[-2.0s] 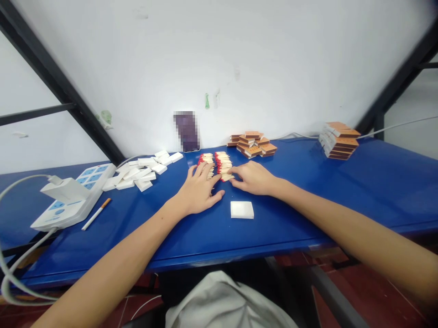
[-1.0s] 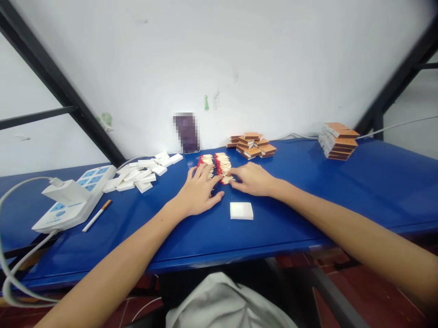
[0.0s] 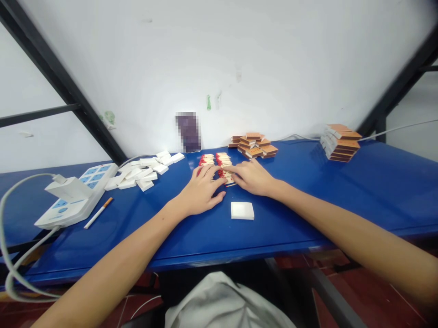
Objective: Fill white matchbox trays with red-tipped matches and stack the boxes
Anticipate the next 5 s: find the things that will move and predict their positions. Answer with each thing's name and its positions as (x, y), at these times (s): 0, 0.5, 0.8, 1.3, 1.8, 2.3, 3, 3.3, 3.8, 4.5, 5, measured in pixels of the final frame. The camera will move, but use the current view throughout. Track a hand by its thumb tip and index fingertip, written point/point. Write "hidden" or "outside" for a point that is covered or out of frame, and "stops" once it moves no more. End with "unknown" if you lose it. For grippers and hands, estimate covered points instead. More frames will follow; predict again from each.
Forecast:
right hand: (232, 175)/(223, 169) (233, 176)/(231, 173) (233, 176)/(230, 175) (232, 177)/(229, 177) (234, 179)/(227, 179) (235, 178)/(227, 178) (233, 182)/(228, 182) (233, 183)/(229, 184) (241, 176)/(230, 176) (237, 178)/(230, 177) (234, 181)/(231, 182)

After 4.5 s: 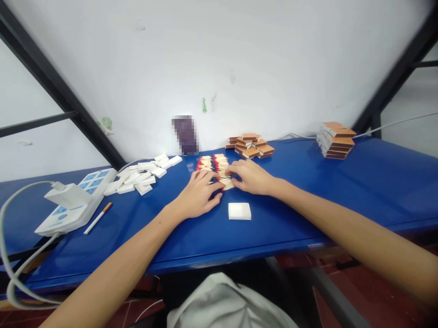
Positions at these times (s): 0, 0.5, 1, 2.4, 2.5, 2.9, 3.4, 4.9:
left hand: (221, 194)/(225, 188) (218, 188)/(222, 186) (216, 182)/(221, 173) (193, 165)/(188, 177) stops
right hand: (234, 179)/(227, 178) (231, 182)/(228, 183) (230, 185)/(230, 188) (234, 190)/(234, 193) (233, 189)/(232, 192) (231, 188)/(229, 191) (231, 187)/(228, 191) (232, 187)/(224, 189)

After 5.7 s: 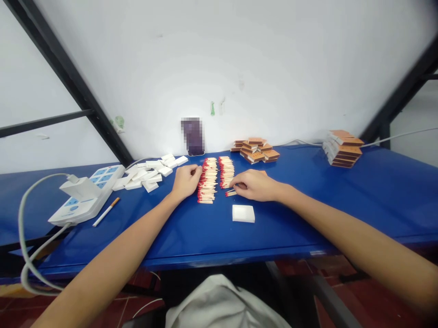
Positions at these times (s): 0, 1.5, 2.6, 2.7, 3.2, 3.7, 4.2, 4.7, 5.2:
right hand: (238, 187)/(235, 194) (237, 191)/(235, 196) (237, 188)/(230, 191) (237, 187)/(230, 192) (237, 188)/(232, 194) (238, 186)/(228, 186) (237, 187)/(228, 190) (237, 188)/(231, 193) (236, 188)/(230, 194)

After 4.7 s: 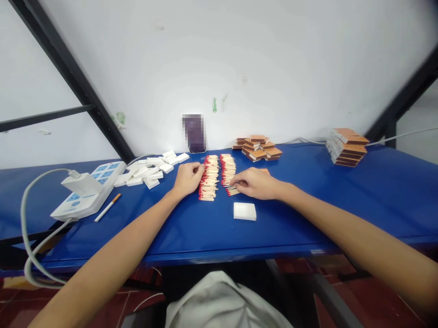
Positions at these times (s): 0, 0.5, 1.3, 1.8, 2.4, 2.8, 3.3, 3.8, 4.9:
right hand: (238, 186)/(232, 191) (238, 186)/(232, 192) (239, 186)/(229, 191) (238, 187)/(226, 190) (237, 188)/(229, 192) (236, 189)/(231, 194) (237, 188)/(231, 192) (238, 187)/(233, 191) (234, 194)/(232, 189)

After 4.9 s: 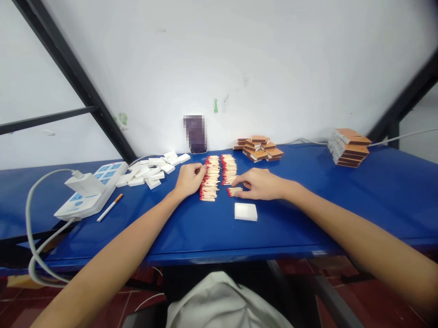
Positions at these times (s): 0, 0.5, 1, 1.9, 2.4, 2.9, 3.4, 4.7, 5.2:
white matchbox tray: (246, 211) (246, 211) (245, 211) (237, 202) stops
left hand: (205, 166)/(196, 177) (203, 164)/(196, 177) (238, 206)/(236, 202) (233, 209)/(228, 201) stops
right hand: (235, 194)/(233, 190) (236, 194)/(234, 193) (237, 192)/(235, 192) (237, 191)/(238, 191) (238, 191)/(238, 190) (238, 193)/(239, 191) (242, 193)/(243, 192) stops

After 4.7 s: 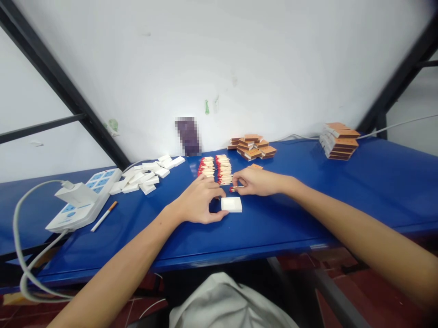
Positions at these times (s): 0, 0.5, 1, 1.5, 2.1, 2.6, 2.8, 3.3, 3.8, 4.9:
small bunch of red-tipped matches: (235, 189) (236, 191) (233, 196) (233, 197) stops
right hand: (239, 192)/(239, 191) (237, 194)/(238, 194) (235, 200)/(234, 202) (233, 197)/(230, 196) (230, 197)/(232, 198) (233, 194)/(227, 192) (234, 191)/(228, 189) (232, 192)/(229, 192) (227, 184)/(232, 191) (232, 193)/(228, 200)

